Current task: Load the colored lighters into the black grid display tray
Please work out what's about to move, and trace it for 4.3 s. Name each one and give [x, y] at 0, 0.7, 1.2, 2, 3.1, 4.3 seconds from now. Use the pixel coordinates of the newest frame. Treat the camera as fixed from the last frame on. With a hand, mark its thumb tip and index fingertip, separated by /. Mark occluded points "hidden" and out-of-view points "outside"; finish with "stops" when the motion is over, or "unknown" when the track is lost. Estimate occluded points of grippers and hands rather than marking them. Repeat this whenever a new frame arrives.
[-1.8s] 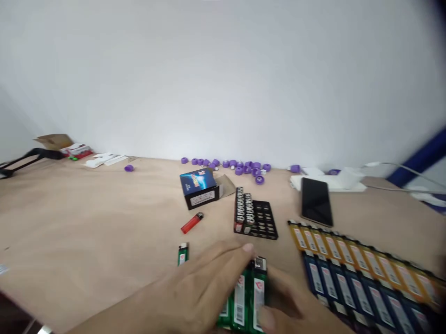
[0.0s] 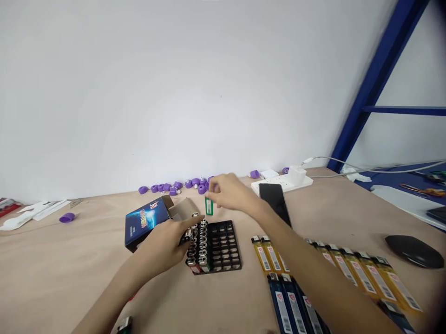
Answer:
green lighter: [209, 204] [208, 224] hidden hidden hidden hidden
green lighter: [190, 233] [189, 236] [189, 235] [186, 231] [211, 208] [204, 215]
right hand: [208, 192]/[211, 195] [204, 210]/[209, 213] [204, 213]/[203, 214] [201, 203]/[203, 214] [215, 201]/[213, 203] [205, 209]/[206, 212]

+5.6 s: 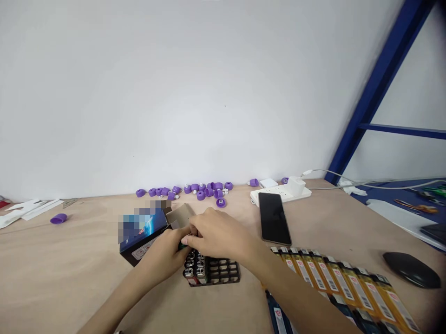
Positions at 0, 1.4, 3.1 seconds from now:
green lighter: [185, 241] [217, 266] hidden
left hand: [187, 244]/[198, 247] [202, 259]/[204, 229] outside
right hand: [186, 239]/[199, 241] [225, 251]/[217, 252] unknown

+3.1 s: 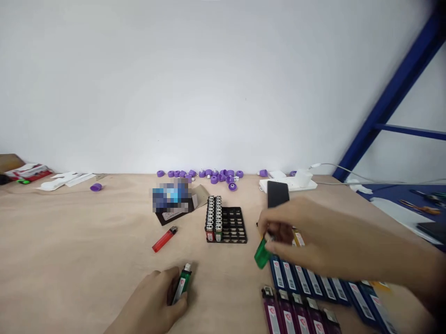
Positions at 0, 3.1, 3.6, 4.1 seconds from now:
green lighter: [181, 285] [162, 250] stops
left hand: [182, 292]/[178, 298] [170, 246]/[174, 232] unknown

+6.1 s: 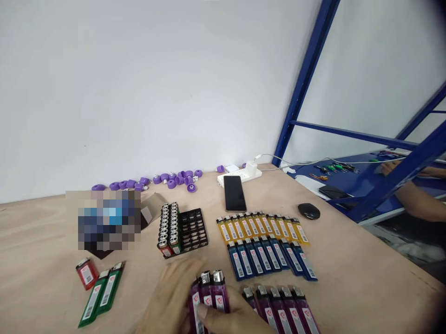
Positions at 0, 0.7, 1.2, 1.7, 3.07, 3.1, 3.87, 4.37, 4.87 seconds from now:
purple lighter: [220, 295] [205, 295] [191, 295] [189, 238] [184, 242] stops
purple lighter: [207, 295] [192, 282] [180, 272] [200, 290] [192, 240] [194, 229] [188, 226] [183, 231] [183, 231]
purple lighter: [197, 304] [181, 296] [169, 289] [193, 309] [184, 295] [183, 294] [181, 280] [176, 281] [181, 278]

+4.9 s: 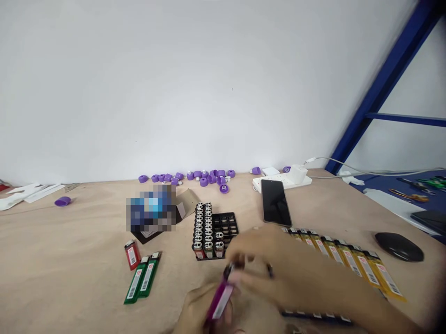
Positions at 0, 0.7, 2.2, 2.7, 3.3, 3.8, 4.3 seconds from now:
purple lighter: [221, 299] [222, 235] [218, 231] stops
right hand: [229, 272]/[231, 275] [224, 226]/[223, 227] [241, 213]/[228, 208] unknown

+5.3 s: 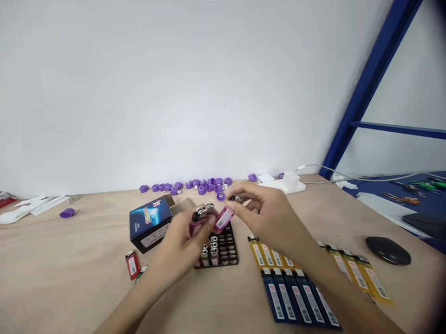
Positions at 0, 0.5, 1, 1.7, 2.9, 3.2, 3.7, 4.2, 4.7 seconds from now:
bunch of purple lighters: [201, 220] [203, 225] [202, 227] [188, 201] [205, 224] [202, 225] [201, 223] [199, 219] [197, 217]
purple lighter: [225, 216] [220, 228] [217, 229] [215, 231] hidden hidden hidden hidden hidden
purple lighter: hidden hidden hidden hidden [224, 226] [218, 230] [216, 228] stops
left hand: [219, 216]/[214, 228] [216, 236]/[207, 238] [213, 236]/[204, 237] [205, 201]/[195, 215] [218, 226]/[208, 221] [213, 230]/[205, 224] [212, 230]/[204, 222] [209, 223]/[201, 221] [206, 220]/[200, 221]
right hand: [227, 202]/[224, 203] [221, 219]/[215, 219] [219, 229]/[211, 226] [222, 219]/[209, 202] [225, 213]/[222, 213] [219, 221]/[215, 222] [218, 225]/[215, 230] [218, 225]/[213, 230] [219, 227]/[213, 234]

